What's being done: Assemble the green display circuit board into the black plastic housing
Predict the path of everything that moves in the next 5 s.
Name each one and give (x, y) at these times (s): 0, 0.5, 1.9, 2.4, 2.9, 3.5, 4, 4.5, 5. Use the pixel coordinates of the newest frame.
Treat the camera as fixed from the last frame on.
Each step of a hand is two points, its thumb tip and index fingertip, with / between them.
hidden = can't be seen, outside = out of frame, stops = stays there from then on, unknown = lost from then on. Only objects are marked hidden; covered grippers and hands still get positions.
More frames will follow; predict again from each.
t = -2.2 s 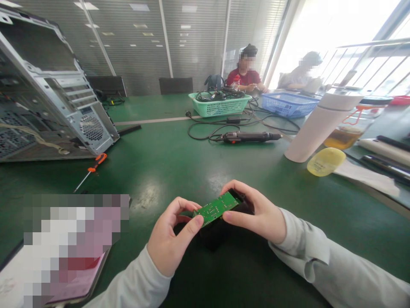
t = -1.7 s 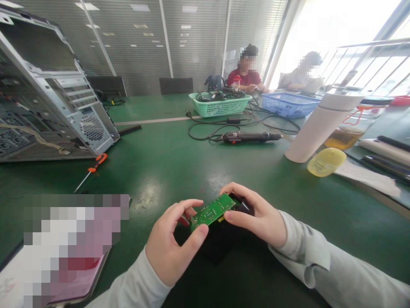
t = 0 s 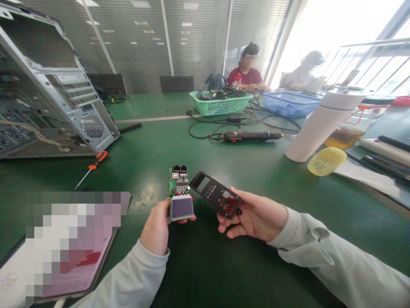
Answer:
green display circuit board: (181, 194) (180, 194) (181, 195) (180, 195) (180, 194) (188, 190) (208, 213) (212, 217) (216, 219)
black plastic housing: (216, 195) (222, 179) hidden hidden (387, 215) stops
left hand: (171, 197)/(191, 199) (175, 197)/(192, 197) (175, 196)/(193, 199) (172, 196)/(192, 200) (178, 194)/(199, 201) (186, 193)/(190, 193) (204, 222)/(200, 205) (204, 221)/(206, 201) (212, 228)/(206, 210)
right hand: (228, 190)/(216, 207) (229, 186)/(215, 188) unknown

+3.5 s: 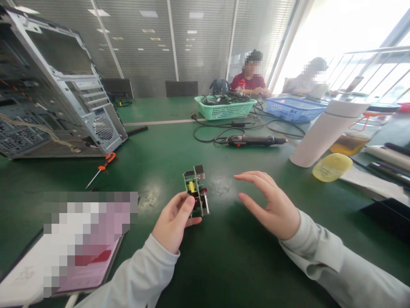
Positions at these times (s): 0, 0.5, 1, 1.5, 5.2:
green display circuit board: (196, 192) (216, 214) (219, 219) (223, 220) hidden
left hand: (195, 194)/(197, 195) (212, 223)/(207, 206) (211, 222)/(213, 203) (219, 229)/(213, 211) (199, 208)/(202, 196)
right hand: (242, 191)/(235, 178) (225, 225)/(221, 193) (224, 224)/(219, 208) (224, 229)/(222, 208) unknown

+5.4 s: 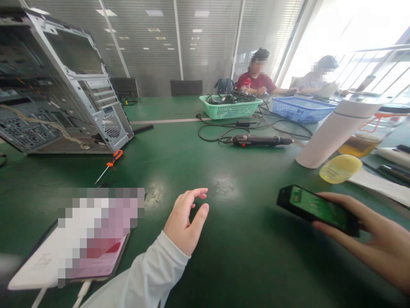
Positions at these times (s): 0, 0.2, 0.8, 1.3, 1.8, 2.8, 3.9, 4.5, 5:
green display circuit board: hidden (235, 209) (214, 197) (214, 206) (214, 215) (221, 199) (225, 203) (221, 204) (224, 211)
black plastic housing: hidden (238, 210) (218, 196) (227, 198) (232, 216) (228, 205) (229, 203) (230, 214) (233, 226)
left hand: (204, 204)/(207, 192) (195, 197)/(205, 191) (200, 196)/(201, 187) (211, 212)/(204, 187) (200, 199)/(205, 218) (214, 217)/(208, 198) (211, 207)/(207, 202) (209, 202)/(205, 202) (210, 211)/(216, 203)

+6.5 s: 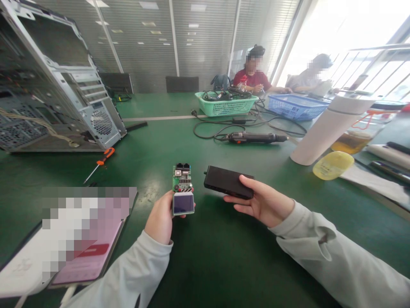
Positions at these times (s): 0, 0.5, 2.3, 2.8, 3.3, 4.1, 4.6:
green display circuit board: (183, 189) (183, 189) (182, 189) (181, 189) (192, 193) (195, 188) (208, 214)
black plastic housing: (228, 182) (225, 183) hidden hidden hidden (388, 216) (388, 216)
left hand: (176, 191)/(191, 191) (178, 191)/(192, 192) (176, 192)/(190, 191) (175, 191)/(190, 191) (190, 193)/(205, 192) (190, 189)/(189, 183) (208, 220)/(205, 205)
right hand: (235, 178)/(229, 177) (237, 181)/(220, 205) unknown

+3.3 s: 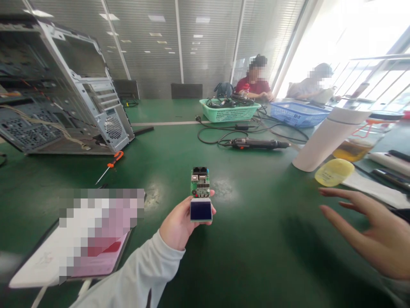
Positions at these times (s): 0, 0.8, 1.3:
green display circuit board: (201, 195) (203, 191) (216, 216)
left hand: (199, 195)/(213, 194) (199, 191)/(197, 185) (215, 221)/(212, 207)
right hand: (323, 208)/(323, 193) (237, 201)/(230, 193) (227, 224)/(219, 197)

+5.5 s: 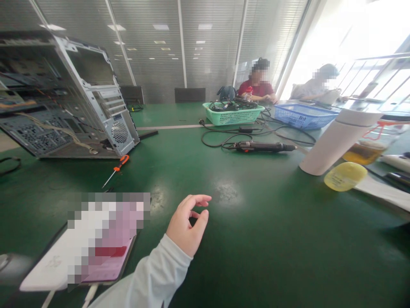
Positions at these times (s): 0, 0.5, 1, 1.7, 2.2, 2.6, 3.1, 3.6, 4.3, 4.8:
green display circuit board: hidden hidden (216, 207) (213, 207) (211, 206) (218, 196) (226, 204) (225, 208) (220, 213) (221, 225)
black plastic housing: hidden hidden (218, 210) (224, 210) (225, 212) (223, 210) (227, 209) (233, 218) (234, 233) (236, 245)

